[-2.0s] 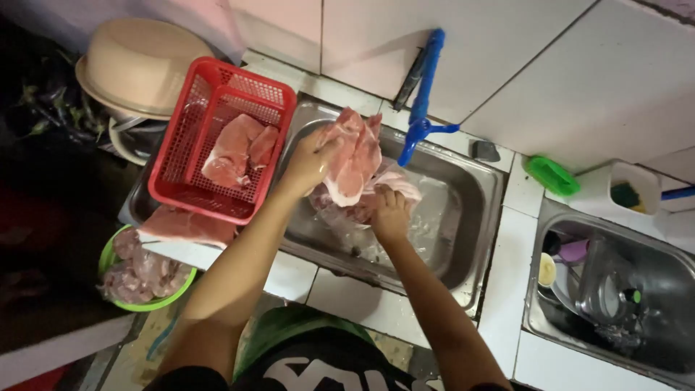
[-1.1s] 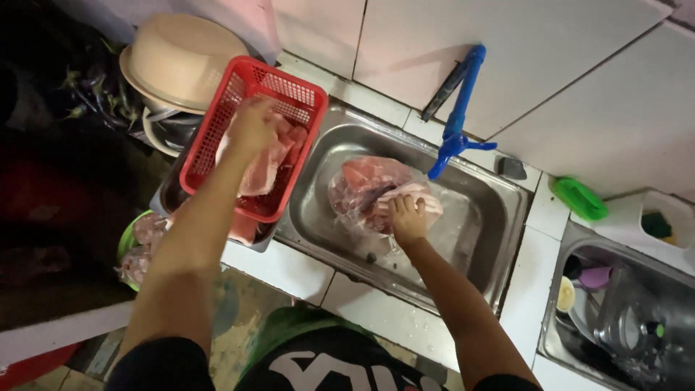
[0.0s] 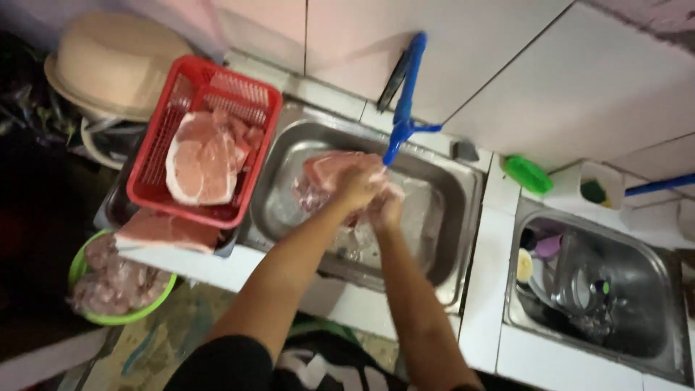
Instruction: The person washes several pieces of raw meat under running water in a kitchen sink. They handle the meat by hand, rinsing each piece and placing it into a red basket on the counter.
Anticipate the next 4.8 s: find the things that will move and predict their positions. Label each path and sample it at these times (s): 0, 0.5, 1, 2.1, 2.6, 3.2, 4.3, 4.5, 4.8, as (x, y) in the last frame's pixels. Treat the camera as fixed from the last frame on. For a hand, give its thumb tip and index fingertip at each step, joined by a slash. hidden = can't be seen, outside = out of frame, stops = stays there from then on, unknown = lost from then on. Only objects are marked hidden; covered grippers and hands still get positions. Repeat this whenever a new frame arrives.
pork slice with fat edge: (375, 182) (350, 160) (353, 164) (373, 204) (358, 201) (357, 207) (232, 80) (228, 84) (232, 76)
left hand: (384, 184)/(382, 168) (353, 184)/(347, 158) (344, 193)/(333, 172) (384, 178)/(389, 160) (384, 175)/(376, 182) (377, 170)/(382, 176) (223, 81)/(232, 66) (216, 76)/(219, 68) (236, 76)/(227, 50)
right hand: (383, 189)/(378, 182) (366, 195)/(361, 195) (372, 157)/(371, 154) (380, 198)/(379, 192) (378, 169)/(397, 157) (360, 188)/(371, 167) (356, 212)/(363, 197) (370, 200)/(367, 199) (374, 182)/(377, 187)

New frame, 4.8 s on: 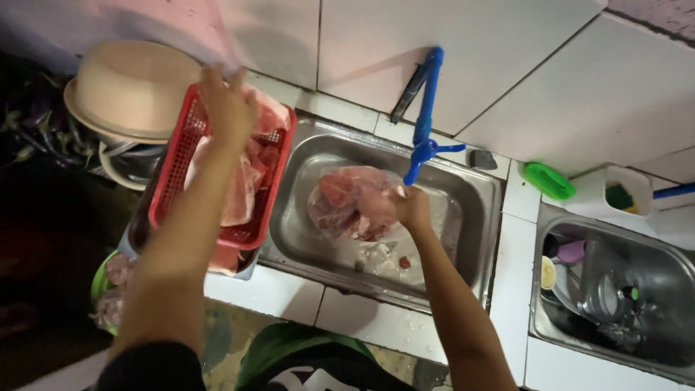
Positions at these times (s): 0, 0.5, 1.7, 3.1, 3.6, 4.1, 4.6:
oval pork slice with fat edge: (380, 203) (412, 199) (387, 202) (250, 116) (244, 116) (251, 115) (251, 115)
clear plastic bag of meat: (345, 203) (345, 203) (345, 203) (345, 203) (345, 203) (358, 201) (364, 195)
left hand: (252, 94)/(244, 69) (427, 190)/(421, 170) (389, 180)/(383, 178) (253, 132)/(226, 90) (271, 135)/(249, 103) (350, 235)/(343, 231) (387, 204)/(377, 197)
right hand: (393, 193)/(395, 198) (431, 194)/(422, 196) (412, 182)/(407, 176) (357, 226)/(358, 215) (358, 240)/(354, 229) (363, 225)/(362, 211) (407, 190)/(407, 193)

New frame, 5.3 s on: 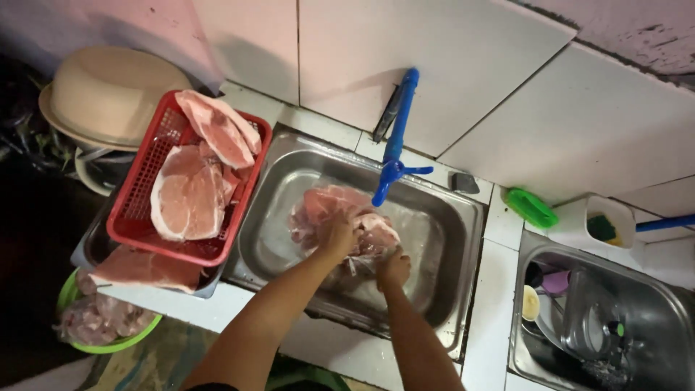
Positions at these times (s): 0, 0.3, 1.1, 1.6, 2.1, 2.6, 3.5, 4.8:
thin fatty pork strip: (369, 230) (366, 233) (353, 198) (373, 212) (319, 172) (226, 204) stops
short fatty pork piece: hidden hidden hidden (391, 222) (392, 220) (388, 214) (380, 208) (302, 178)
left hand: (369, 229)/(356, 206) (352, 229)/(353, 215) (358, 196)/(347, 190) (383, 197)/(379, 194) (325, 190)/(321, 172) (206, 187)/(203, 176) (374, 207)/(377, 197) (317, 197)/(302, 177)
right hand: (377, 259)/(399, 247) (365, 244)/(375, 230) (369, 205)/(369, 204) (356, 221)/(362, 232) (357, 212)/(358, 206) (380, 220)/(390, 228) (384, 214)/(391, 213) (354, 206)/(350, 205)

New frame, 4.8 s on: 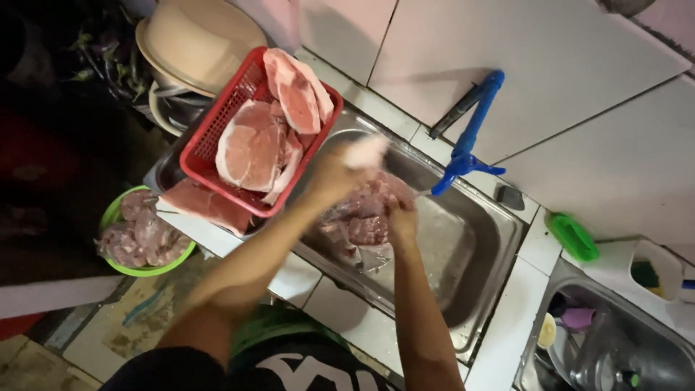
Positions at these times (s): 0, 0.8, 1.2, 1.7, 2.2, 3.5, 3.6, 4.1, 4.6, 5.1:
short fatty pork piece: (366, 152) (267, 79) stops
clear plastic bag of meat: (362, 217) (361, 204) (373, 207) (364, 206) (364, 210) (360, 223) (362, 224) (359, 224) (372, 224) (378, 226)
left hand: (371, 175)/(359, 153) (296, 158)/(298, 153) (360, 221)/(371, 193) (343, 162)/(340, 162) (348, 175)/(345, 175) (368, 177)/(361, 172) (365, 174)/(362, 175) (361, 184)/(353, 178) (368, 216)/(364, 213) (388, 231)/(387, 201)
right hand: (396, 195)/(391, 193) (374, 227)/(380, 219) (382, 212)/(387, 211) (380, 205)/(392, 188) (361, 197)/(372, 174) (367, 216)/(367, 189) (374, 217)/(371, 191) (385, 206)/(392, 200) (391, 201)/(399, 190) (396, 226)/(410, 210)

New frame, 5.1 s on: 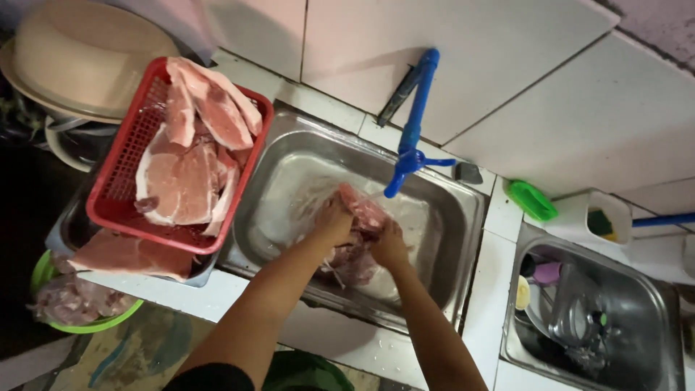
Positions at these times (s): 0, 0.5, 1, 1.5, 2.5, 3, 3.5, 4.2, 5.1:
clear plastic bag of meat: (345, 239) (347, 240) (346, 241) (353, 234) (330, 257) (353, 259) (342, 255) (348, 257) (348, 257)
large red pork chunk: hidden hidden hidden (382, 209) (386, 250) (419, 251) stops
pink pork chop: hidden hidden hidden hidden (332, 203) (349, 210) (355, 207) (364, 205) (362, 219)
left hand: (357, 240)/(351, 208) (354, 229)/(342, 208) (337, 214)/(329, 201) (376, 216)/(363, 215) (341, 228)/(341, 223) (359, 232)/(353, 222) (343, 186)/(336, 187) (378, 227)/(356, 209) (362, 245)/(355, 219)
right hand: (364, 232)/(376, 212) (382, 221)/(391, 204) (376, 196)/(381, 187) (377, 214)/(394, 191) (392, 249)/(393, 233) (351, 211)/(359, 199) (344, 210)/(344, 211) (369, 208)/(384, 203) (357, 230)/(378, 212)

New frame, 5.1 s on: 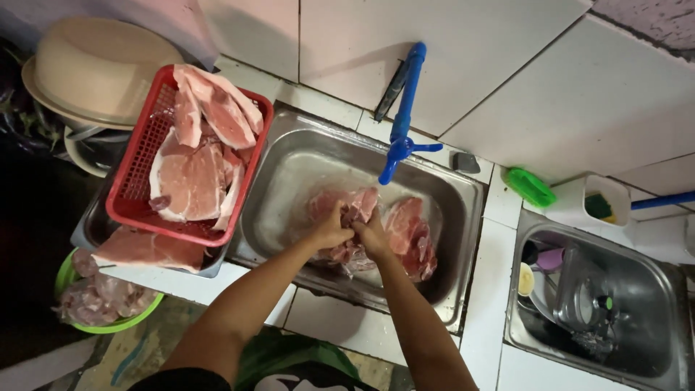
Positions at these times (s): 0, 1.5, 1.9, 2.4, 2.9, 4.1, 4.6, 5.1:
pink pork chop: (356, 212) (337, 223) (330, 222) (316, 217) (359, 198) (368, 199) (356, 173) (218, 124)
reddish pork chop: hidden (362, 212) (354, 212) (356, 226) (365, 243) (361, 242) (354, 228) (364, 222)
left hand: (356, 235)/(349, 212) (362, 211)/(356, 193) (349, 205)/(349, 188) (330, 210)/(322, 183) (375, 166)/(355, 151) (383, 185)/(385, 185) (352, 189)/(346, 175) (236, 156)/(220, 136)
right hand: (352, 223)/(372, 205) (350, 225)/(371, 198) (345, 221)/(373, 191) (369, 218)/(375, 217) (379, 186)/(367, 182) (378, 193)/(361, 199) (376, 181)/(352, 178) (350, 226)/(365, 207)

